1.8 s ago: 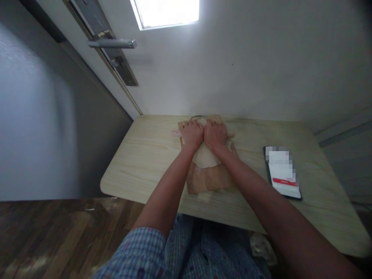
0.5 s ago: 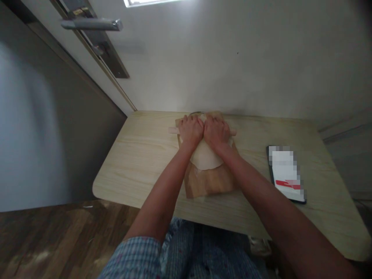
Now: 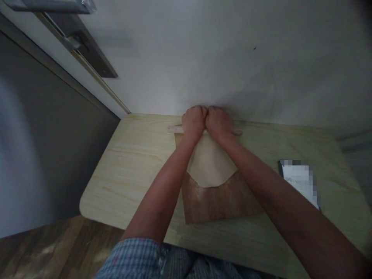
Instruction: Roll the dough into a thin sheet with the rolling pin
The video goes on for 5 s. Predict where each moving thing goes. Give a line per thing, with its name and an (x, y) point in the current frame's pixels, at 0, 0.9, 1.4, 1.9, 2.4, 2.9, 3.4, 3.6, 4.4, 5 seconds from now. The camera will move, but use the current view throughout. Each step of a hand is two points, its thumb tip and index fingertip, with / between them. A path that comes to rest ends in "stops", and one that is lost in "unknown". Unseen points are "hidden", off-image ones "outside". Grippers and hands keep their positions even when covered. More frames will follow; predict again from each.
wooden rolling pin: (205, 131) (205, 147) (205, 156) (204, 149) (206, 136) (205, 127) (205, 133) (205, 137) (206, 151) (206, 144)
left hand: (204, 107)/(201, 115) (201, 142)/(197, 132) (203, 157)/(198, 149) (206, 145)/(202, 130) (208, 117)/(201, 122) (205, 105)/(202, 113) (204, 116)/(200, 120) (204, 125)/(201, 127) (207, 154)/(198, 140) (207, 140)/(201, 134)
right hand: (207, 110)/(208, 115) (206, 144)/(207, 134) (209, 161)/(207, 149) (211, 149)/(208, 137) (208, 120)/(209, 123) (207, 107)/(209, 114) (209, 117)/(209, 120) (209, 126)/(211, 122) (213, 156)/(213, 145) (211, 141)/(211, 137)

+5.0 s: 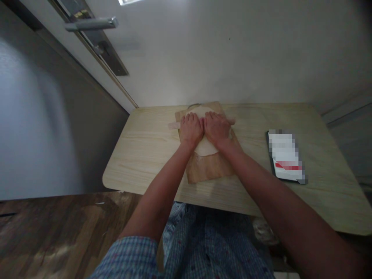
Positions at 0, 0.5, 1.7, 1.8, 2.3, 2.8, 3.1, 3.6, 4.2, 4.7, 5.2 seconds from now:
wooden rolling pin: (202, 124) (202, 116) (201, 115) (201, 116) (202, 123) (202, 128) (202, 129) (202, 125) (202, 117) (202, 112) (202, 109)
left hand: (202, 119)/(198, 116) (200, 102)/(198, 108) (199, 103)/(197, 109) (200, 106)/(198, 111) (201, 121)/(196, 117) (202, 131)/(197, 122) (202, 133)/(197, 124) (201, 123)/(198, 117) (201, 105)/(197, 110) (198, 97)/(196, 104) (199, 93)/(196, 102)
right hand: (205, 119)/(206, 118) (203, 102)/(206, 106) (201, 103)/(205, 109) (203, 106)/(206, 110) (205, 121)/(207, 119) (208, 132)/(207, 124) (209, 132)/(208, 125) (207, 123)/(206, 119) (203, 106)/(205, 110) (201, 96)/(203, 104) (202, 92)/(205, 99)

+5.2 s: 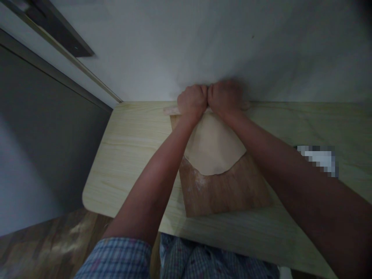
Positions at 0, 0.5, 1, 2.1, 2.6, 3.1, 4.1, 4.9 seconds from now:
wooden rolling pin: (206, 109) (206, 116) (205, 125) (205, 122) (205, 115) (205, 108) (204, 117) (204, 133)
left hand: (203, 85)/(198, 96) (204, 104)/(200, 110) (203, 122)/(195, 109) (196, 117)/(191, 114) (195, 100)/(191, 105) (194, 91)/(191, 97) (196, 110)/(194, 110) (197, 130)/(191, 125)
right hand: (207, 85)/(211, 93) (209, 105)/(211, 109) (207, 123)/(209, 118) (204, 127)/(211, 113) (209, 104)/(211, 103) (209, 95)/(212, 99) (208, 115)/(208, 110) (207, 137)/(208, 128)

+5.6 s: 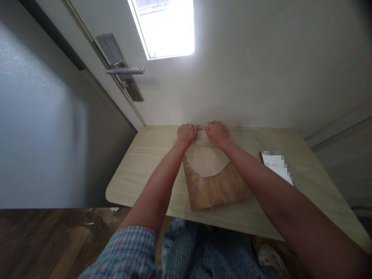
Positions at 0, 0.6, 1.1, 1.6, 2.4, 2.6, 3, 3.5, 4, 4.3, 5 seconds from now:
wooden rolling pin: (202, 142) (203, 142) (201, 146) (201, 153) (202, 144) (201, 142) (202, 138) (203, 136) (201, 138) (200, 142) (201, 145)
left hand: (197, 126)/(192, 130) (194, 128)/(191, 131) (193, 139)/(191, 138) (193, 148)/(188, 146) (194, 135)/(192, 129) (194, 131)/(192, 128) (195, 125)/(193, 127) (195, 121)/(194, 122) (194, 126)/(192, 127) (194, 135)/(192, 135) (194, 139)/(191, 131)
right hand: (206, 128)/(208, 127) (207, 129)/(210, 129) (207, 140)/(208, 139) (206, 151)/(207, 144) (207, 136)/(207, 132) (206, 132)/(206, 129) (205, 127)/(206, 128) (205, 123)/(205, 125) (205, 127)/(205, 128) (204, 136)/(205, 135) (204, 141)/(203, 136)

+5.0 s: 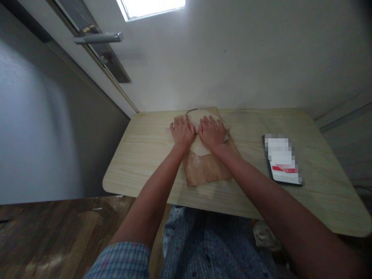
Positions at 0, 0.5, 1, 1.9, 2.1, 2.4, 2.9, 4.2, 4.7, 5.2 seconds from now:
wooden rolling pin: (198, 131) (198, 124) (198, 120) (197, 123) (198, 126) (198, 130) (197, 129) (197, 115) (198, 116) (197, 123)
left hand: (191, 125)/(187, 116) (192, 114)/(189, 108) (192, 104)/(189, 106) (191, 113)/(190, 116) (192, 120)/(190, 119) (193, 129)/(190, 119) (193, 127)/(190, 118) (191, 100)/(190, 107) (192, 106)/(190, 111) (192, 119)/(188, 113)
right hand: (201, 126)/(200, 121) (200, 115)/(201, 114) (200, 106)/(201, 110) (199, 115)/(200, 116) (198, 121)/(198, 118) (198, 130)/(197, 122) (198, 129)/(196, 121) (197, 100)/(200, 106) (197, 106)/(199, 111) (196, 121)/(197, 115)

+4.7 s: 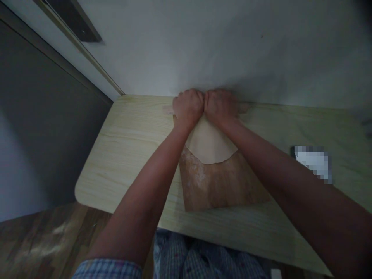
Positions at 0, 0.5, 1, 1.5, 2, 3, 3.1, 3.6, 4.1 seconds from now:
wooden rolling pin: (205, 109) (204, 120) (204, 128) (204, 121) (204, 112) (202, 107) (202, 109) (203, 114) (204, 119)
left hand: (200, 92)/(195, 99) (198, 114)/(193, 104) (199, 129)/(193, 117) (200, 114)/(194, 109) (201, 97)/(196, 104) (199, 91)/(195, 99) (200, 94)/(196, 101) (202, 105)/(197, 108) (203, 112)/(199, 114)
right hand: (207, 93)/(208, 100) (204, 117)/(205, 107) (205, 134)/(206, 121) (205, 120)/(203, 112) (204, 98)/(206, 104) (205, 93)/(208, 101) (206, 96)/(208, 103) (207, 107)/(206, 108) (208, 115)/(207, 114)

